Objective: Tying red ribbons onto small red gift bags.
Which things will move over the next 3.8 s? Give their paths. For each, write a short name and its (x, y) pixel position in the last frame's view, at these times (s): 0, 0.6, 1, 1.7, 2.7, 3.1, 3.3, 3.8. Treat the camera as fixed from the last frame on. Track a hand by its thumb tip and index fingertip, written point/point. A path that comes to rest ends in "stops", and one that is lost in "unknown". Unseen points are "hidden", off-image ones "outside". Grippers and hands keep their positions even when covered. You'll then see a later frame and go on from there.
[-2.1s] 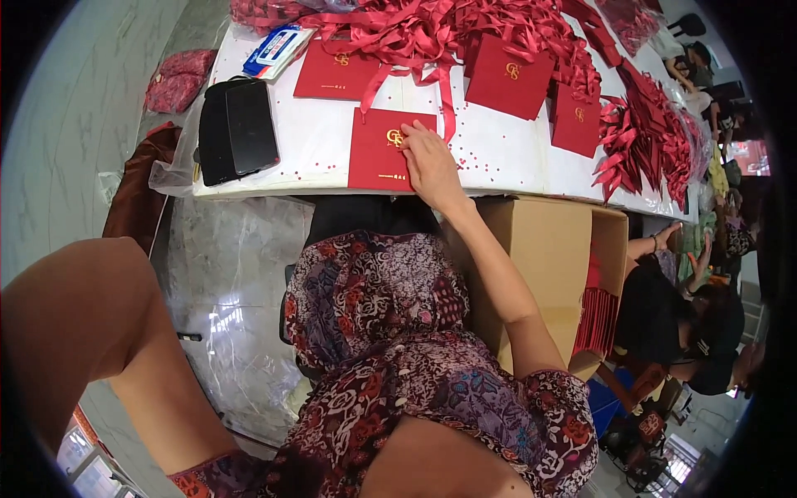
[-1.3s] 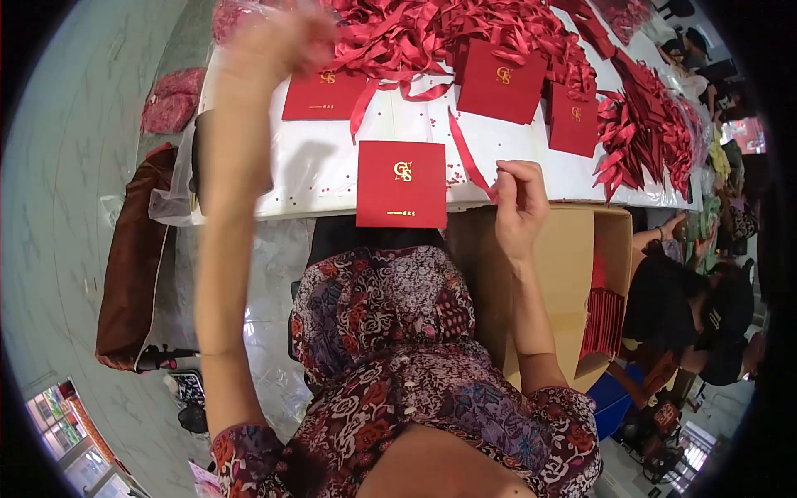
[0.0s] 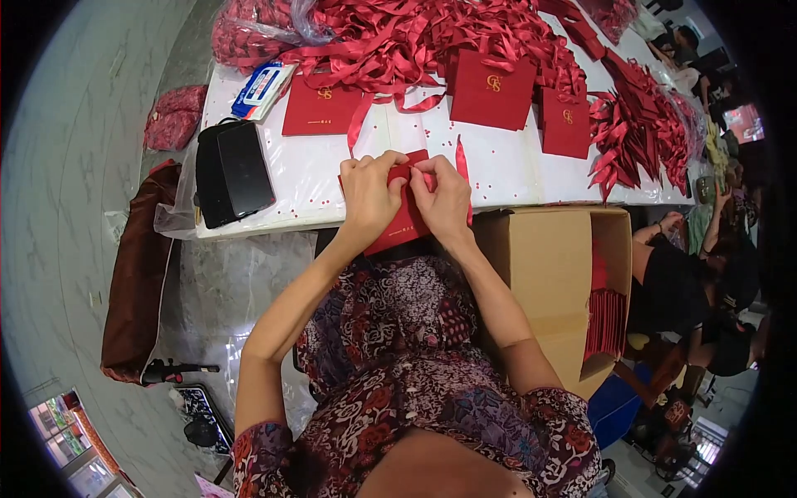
red gift bag with gold logo: (396, 209) (382, 213) (371, 207) (377, 214) (381, 181) (381, 181) (381, 181) (389, 188)
red satin ribbon: (462, 168) (460, 163) (434, 228) (427, 212) (410, 183) (425, 161) (432, 159) (444, 157)
left hand: (401, 180)/(403, 162) (385, 187)/(390, 172) (386, 192)/(393, 180) (394, 190)/(386, 178) (383, 194)/(384, 193) (380, 181)/(374, 177) (358, 186)/(346, 168) (372, 178)/(355, 149)
right hand: (416, 174)/(423, 170) (405, 175)/(410, 169) (405, 184)/(403, 183) (423, 147)/(422, 148) (432, 154)/(434, 155) (379, 195)/(379, 180) (383, 191)/(384, 182) (395, 173)/(397, 168)

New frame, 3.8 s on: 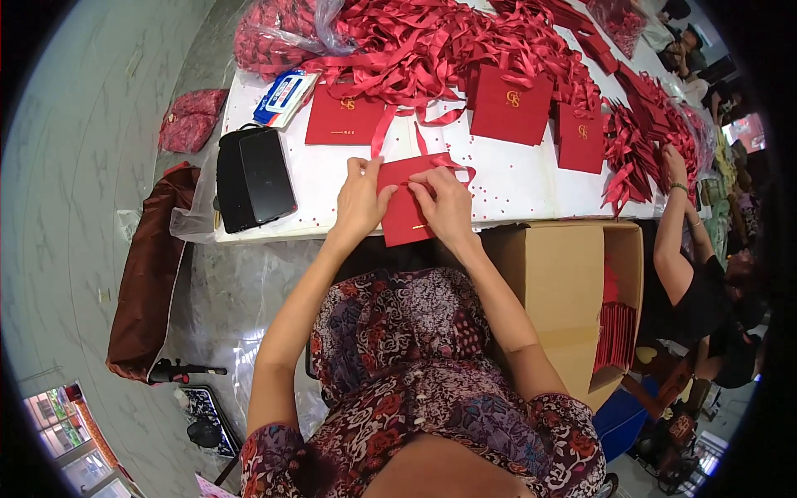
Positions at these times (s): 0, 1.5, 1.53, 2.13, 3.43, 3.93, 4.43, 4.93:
red gift bag with gold logo: (408, 199) (422, 207) (422, 207) (423, 217) (414, 224) (448, 197) (445, 214) (427, 217)
red satin ribbon: (463, 171) (457, 177) (419, 185) (440, 231) (422, 203) (450, 175) (457, 195) (432, 213)
left hand: (392, 189)/(375, 160) (402, 178)/(392, 173) (402, 178)/(392, 172) (419, 183)/(417, 176) (399, 174)/(390, 173) (426, 149)/(410, 140) (428, 148)/(424, 148) (418, 176)/(416, 173)
right hand: (415, 185)/(417, 180) (413, 186)/(418, 175) (417, 183)/(420, 171) (417, 170)/(414, 175) (427, 161)/(428, 157) (436, 132)/(444, 130) (435, 141)/(432, 137) (419, 168)/(416, 165)

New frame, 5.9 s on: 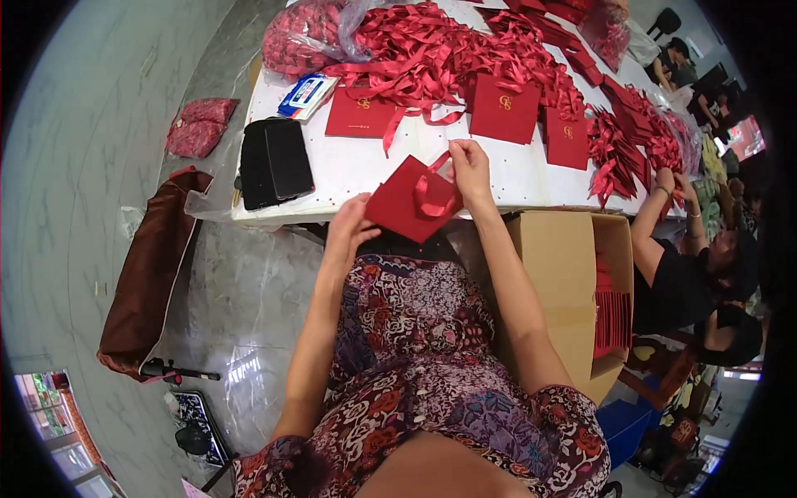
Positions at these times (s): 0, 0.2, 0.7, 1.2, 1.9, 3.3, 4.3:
red gift bag with gold logo: (413, 200) (402, 205) (402, 225) (409, 224) (381, 222) (408, 199) (411, 213)
red satin ribbon: (428, 199) (429, 200) (435, 187) (443, 179) (408, 168) (408, 141) (401, 149)
red satin ribbon: (394, 126) (394, 126) (394, 126) (394, 126) (394, 126) (462, 139) (435, 135)
left hand: (358, 199)/(372, 194) (400, 223)/(391, 205) (408, 244)/(397, 221) (409, 242)/(393, 228) (381, 235)/(367, 222) (418, 202)/(412, 171) (416, 185)/(415, 178)
right hand: (449, 143)/(447, 146) (444, 147)/(440, 148) (452, 138)/(447, 141) (467, 142)/(460, 144) (410, 185)/(410, 180) (509, 158)/(508, 158) (426, 173)/(426, 170)

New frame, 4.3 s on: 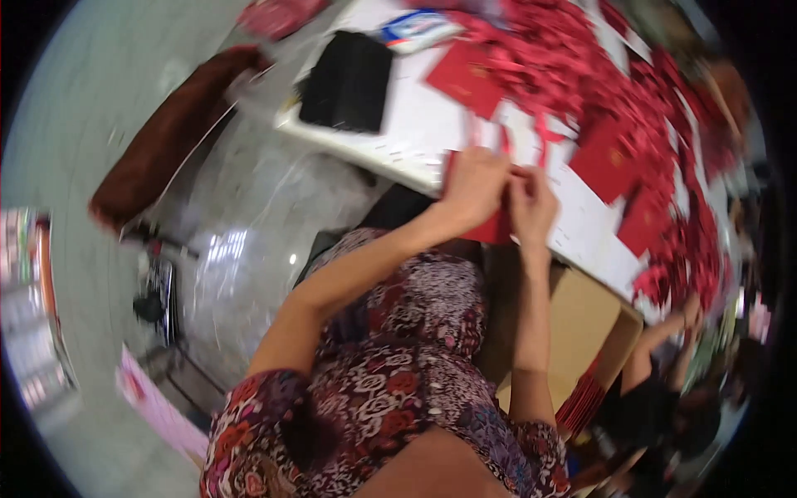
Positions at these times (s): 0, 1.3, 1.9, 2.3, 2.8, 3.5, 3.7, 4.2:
red gift bag with gold logo: (483, 205) (474, 175) (482, 162) (485, 163) (485, 163) (488, 169) (495, 179) (495, 188)
red satin ribbon: (504, 139) hidden hidden (528, 128) (528, 128) (526, 130) stops
red satin ribbon: (543, 147) hidden (537, 165) (533, 150) (520, 172) (533, 170) (536, 170) (541, 171)
left hand: (501, 182)/(504, 174) (538, 169)/(536, 170) (509, 139)/(510, 122) (520, 180)/(517, 163) (499, 176)/(490, 182) (472, 150)/(467, 137) (472, 177)/(469, 144) (486, 158)/(491, 136)
right hand: (517, 177)/(519, 174) (548, 133)/(543, 137) (546, 190)/(544, 203) (534, 151)/(527, 144) (528, 158)/(523, 152) (519, 191)/(523, 187) (513, 179)/(518, 177) (505, 161)/(512, 161)

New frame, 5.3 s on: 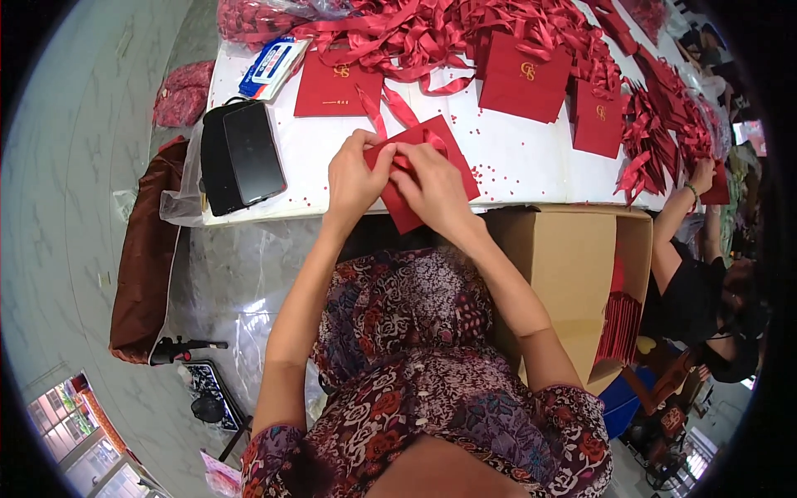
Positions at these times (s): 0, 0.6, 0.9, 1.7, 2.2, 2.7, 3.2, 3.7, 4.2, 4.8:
red gift bag with gold logo: (421, 172) (419, 204) (417, 202) (412, 205) (412, 203) (414, 195) (428, 189) (416, 191) (525, 74) (528, 102)
red satin ribbon: (398, 108) (403, 121) (393, 123) (389, 118) (403, 118) (417, 138) (430, 123) (440, 119) hidden hidden
red satin ribbon: (431, 141) (439, 213) (416, 198) (402, 181) (403, 185) (409, 187) (425, 168) (416, 147) (549, 41) (541, 71)
left hand: (385, 148)/(374, 144) (405, 168)/(402, 164) (407, 168)/(400, 163) (396, 138)/(383, 128) (401, 130)/(404, 129) (411, 133)/(405, 127) (432, 191)/(413, 149) (416, 185)/(393, 156) (432, 143)/(421, 118) (362, 117)/(352, 92)
right hand: (401, 165)/(403, 150) (408, 156)/(409, 160) (402, 131)/(405, 136) (411, 136)/(419, 135) (412, 136)/(417, 134) (418, 120)/(414, 119) (448, 92)/(444, 98) (475, 107)/(474, 106) (549, 85)/(580, 74) (485, 107)/(488, 88)

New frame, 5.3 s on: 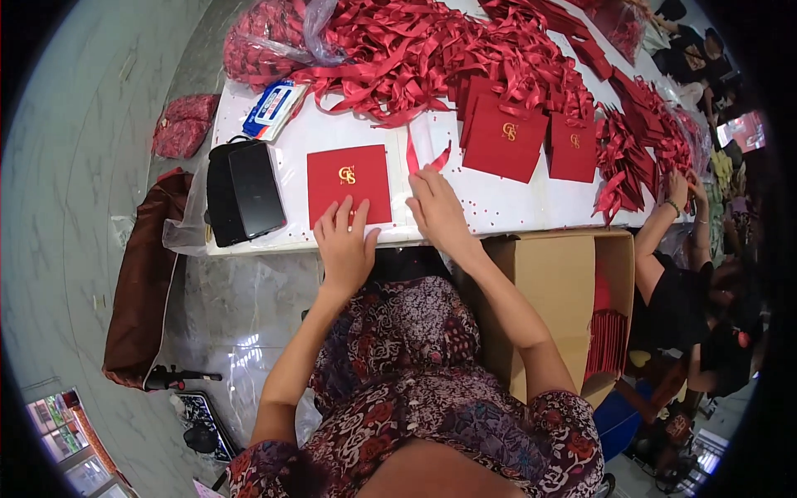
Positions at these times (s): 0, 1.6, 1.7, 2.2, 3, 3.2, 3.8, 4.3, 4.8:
red gift bag with gold logo: (349, 186) (384, 219) (385, 219) (392, 226) (395, 224) (389, 230) (381, 224) (378, 215) (375, 205)
red satin ribbon: (426, 164) (470, 240) (442, 196) (413, 191) (413, 189) (416, 195) (418, 222) (414, 213) (420, 194)
left hand: (376, 229)/(366, 201) (388, 196)/(374, 177) (390, 197)/(377, 177) (397, 198)/(395, 181) (397, 197)/(401, 185) (394, 202)/(398, 188) (406, 201)/(406, 192) (395, 184)/(387, 173) (422, 219)/(418, 209)
right hand: (414, 198)/(416, 178) (452, 207)/(457, 196) (442, 204)/(446, 195) (409, 193)/(414, 188) (409, 193)/(415, 187) (412, 187)/(415, 181) (409, 181)/(409, 185) (419, 232)/(429, 224) (423, 167)/(424, 176)

